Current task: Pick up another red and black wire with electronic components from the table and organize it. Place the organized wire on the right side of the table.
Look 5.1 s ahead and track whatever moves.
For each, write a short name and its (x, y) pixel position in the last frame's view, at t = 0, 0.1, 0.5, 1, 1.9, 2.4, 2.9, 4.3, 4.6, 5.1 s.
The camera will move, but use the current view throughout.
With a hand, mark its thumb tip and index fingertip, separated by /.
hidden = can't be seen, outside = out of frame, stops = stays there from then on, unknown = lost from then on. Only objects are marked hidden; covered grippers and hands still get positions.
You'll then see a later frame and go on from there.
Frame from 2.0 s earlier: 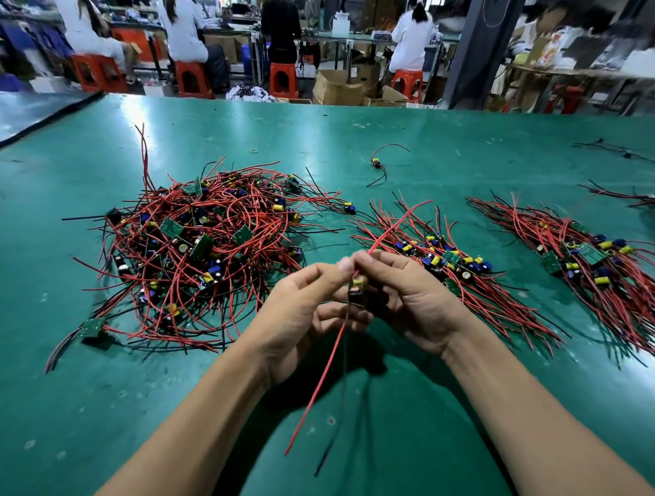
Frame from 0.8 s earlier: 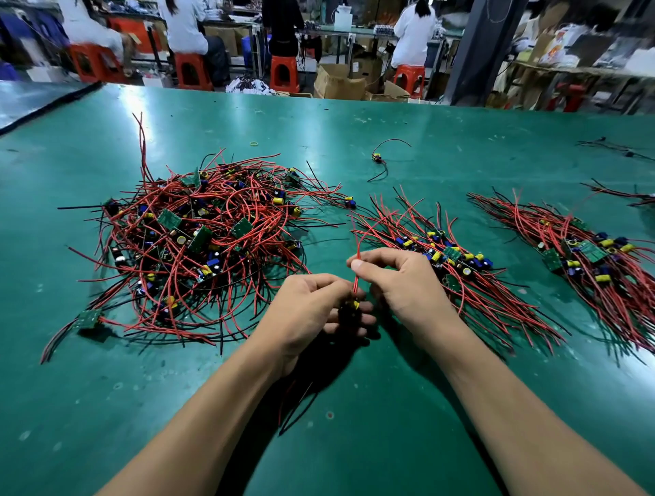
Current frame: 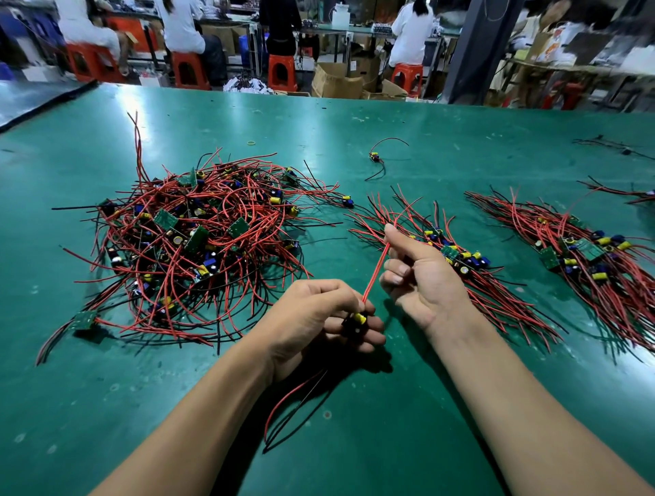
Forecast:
left hand: (359, 315)/(371, 318) (359, 317)/(371, 320) (354, 309)/(366, 308) (357, 296)/(360, 302) (364, 309)/(367, 317) (359, 305)/(363, 311) (360, 302)/(365, 308) (314, 265)/(306, 258) (334, 265)/(335, 263) (351, 258)/(357, 256)
right hand: (382, 230)/(397, 240) (385, 230)/(405, 247) (386, 218)/(372, 245) (347, 259)/(349, 271) (394, 228)/(404, 245) (363, 239)/(362, 258) (394, 222)/(386, 242) (350, 279)/(356, 275) (342, 287)/(349, 254) (362, 244)/(353, 247)

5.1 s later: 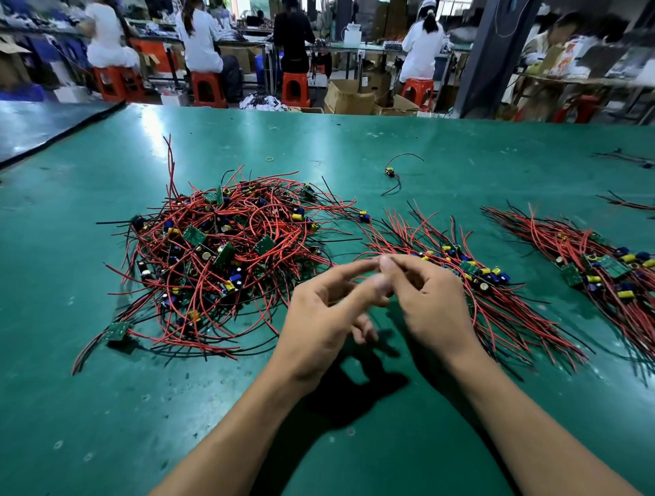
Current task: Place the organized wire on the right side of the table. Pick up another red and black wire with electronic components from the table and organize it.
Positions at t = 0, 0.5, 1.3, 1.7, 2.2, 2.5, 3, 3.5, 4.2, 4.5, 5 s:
small circuit board with red and black wires: hidden (376, 310) (346, 285) (361, 308) (374, 321) (367, 319) (365, 319) (362, 327) stops
left hand: (375, 276)/(380, 273) (367, 284)/(363, 268) (351, 278)/(357, 275) (358, 292)/(370, 288) (368, 312)/(378, 304) (369, 308)/(376, 304) (366, 309)/(369, 307) (371, 310)/(365, 313) (368, 309)/(365, 317) (370, 308)/(370, 313) (368, 305)/(374, 311)
right hand: (383, 261)/(374, 263) (438, 220)/(429, 256) (393, 252)/(416, 212) (370, 278)/(370, 258) (375, 272)/(366, 274) (369, 276)/(368, 282) (361, 287)/(359, 289) (357, 288)/(361, 289) (357, 288)/(363, 302) (361, 284)/(366, 298) (363, 283)/(373, 293)

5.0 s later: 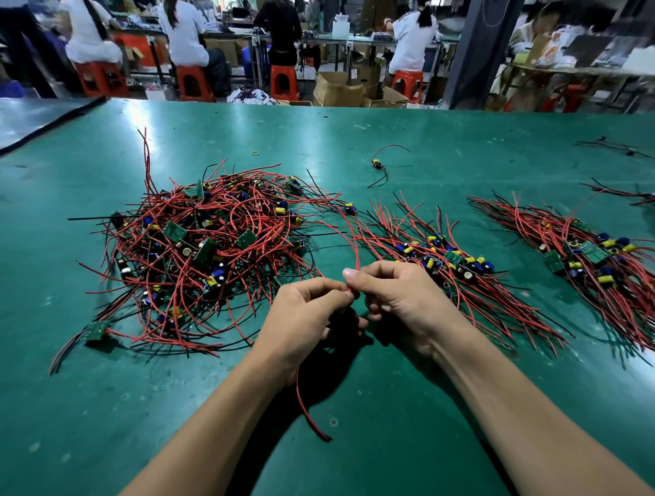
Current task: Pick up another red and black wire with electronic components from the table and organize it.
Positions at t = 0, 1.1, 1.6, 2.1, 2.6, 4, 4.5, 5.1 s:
small circuit board with red and black wires: (343, 321) (337, 320) (330, 314) (327, 314) (328, 312) (328, 312) (335, 305) (332, 260)
left hand: (350, 297)/(356, 302) (349, 293)/(346, 303) (345, 293)/(344, 299) (345, 293)/(343, 297) (346, 291)/(345, 294) (346, 291)/(348, 300) (338, 266)/(350, 282) (323, 254)/(327, 242)
right hand: (344, 275)/(356, 284) (396, 238)/(392, 242) (390, 241)/(396, 244) (392, 236)/(395, 237) (342, 279)/(331, 272) (391, 236)/(407, 253) (390, 234)/(378, 248) (329, 279)/(333, 269)

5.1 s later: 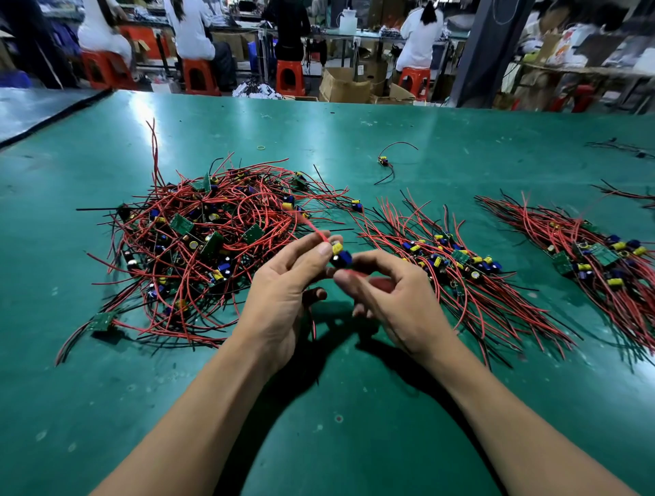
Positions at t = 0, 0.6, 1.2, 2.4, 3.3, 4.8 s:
small circuit board with red and black wires: (340, 256) (369, 246) (368, 296) (358, 320) (350, 321) (344, 324)
left hand: (331, 250)/(334, 239) (337, 252)/(354, 271) (366, 299)/(355, 285) (363, 302)/(366, 311) (365, 298)/(378, 307) (364, 298)/(368, 312)
right hand: (336, 275)/(341, 265) (378, 242)/(355, 259) (353, 277)/(361, 282) (356, 268)/(335, 274) (356, 282)/(347, 277) (397, 243)/(394, 247)

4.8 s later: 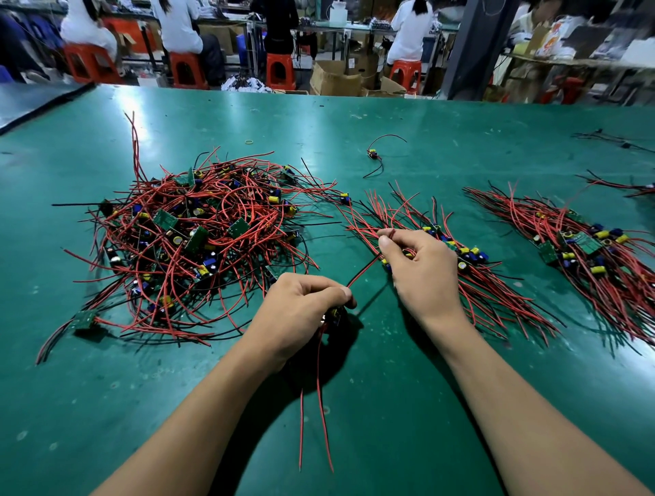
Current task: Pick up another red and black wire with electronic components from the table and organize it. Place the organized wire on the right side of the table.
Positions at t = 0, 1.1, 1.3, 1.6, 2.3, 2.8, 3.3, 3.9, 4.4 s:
small circuit board with red and black wires: (332, 316) (321, 307) (325, 308) (332, 309) (334, 327) (331, 334) (334, 304) hidden hidden
left hand: (350, 290)/(355, 303) (339, 284)/(346, 299) (344, 285)/(351, 300) (350, 287)/(356, 302) (358, 303)/(360, 318) (359, 312)/(358, 331) (334, 266)/(350, 288) (316, 265)/(320, 268) (300, 280)/(290, 269)
right hand: (384, 235)/(381, 239) (333, 271)/(329, 271) (346, 252)/(350, 254) (373, 228)/(377, 231) (394, 225)/(402, 240) (385, 232)/(400, 246) (377, 221)/(356, 245) (386, 241)/(406, 210) (349, 278)/(353, 273)

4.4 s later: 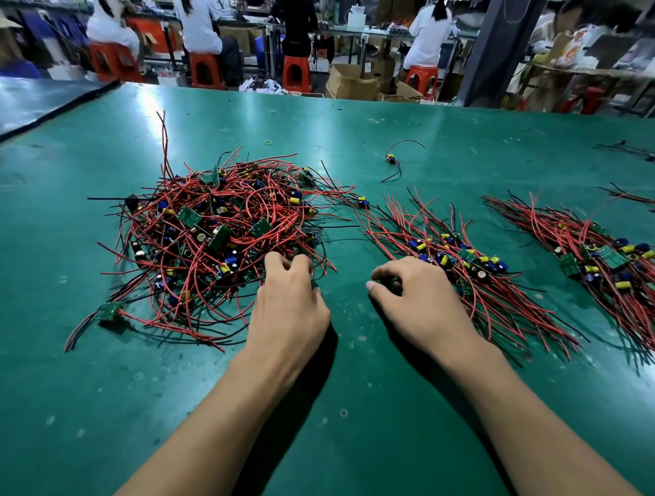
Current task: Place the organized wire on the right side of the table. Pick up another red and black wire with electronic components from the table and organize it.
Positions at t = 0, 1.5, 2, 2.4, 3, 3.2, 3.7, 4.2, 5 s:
small circuit board with red and black wires: hidden (374, 259) (367, 272) (368, 280) (363, 291) (360, 301) (348, 302) (336, 297) (346, 301)
left hand: (319, 281)/(310, 270) (345, 252)/(360, 270) (367, 280)/(369, 274) (367, 280)/(373, 289) (368, 279)/(373, 291) (364, 291)/(372, 293) (361, 285)/(361, 293) (350, 281)/(354, 286) (352, 275)/(349, 291)
right hand: (368, 282)/(371, 277) (356, 259)/(339, 258) (368, 245)/(343, 261) (362, 261)/(367, 270) (359, 264)/(349, 272) (355, 272)/(349, 275) (371, 248)/(361, 250) (415, 228)/(407, 229) (347, 272)/(346, 279)

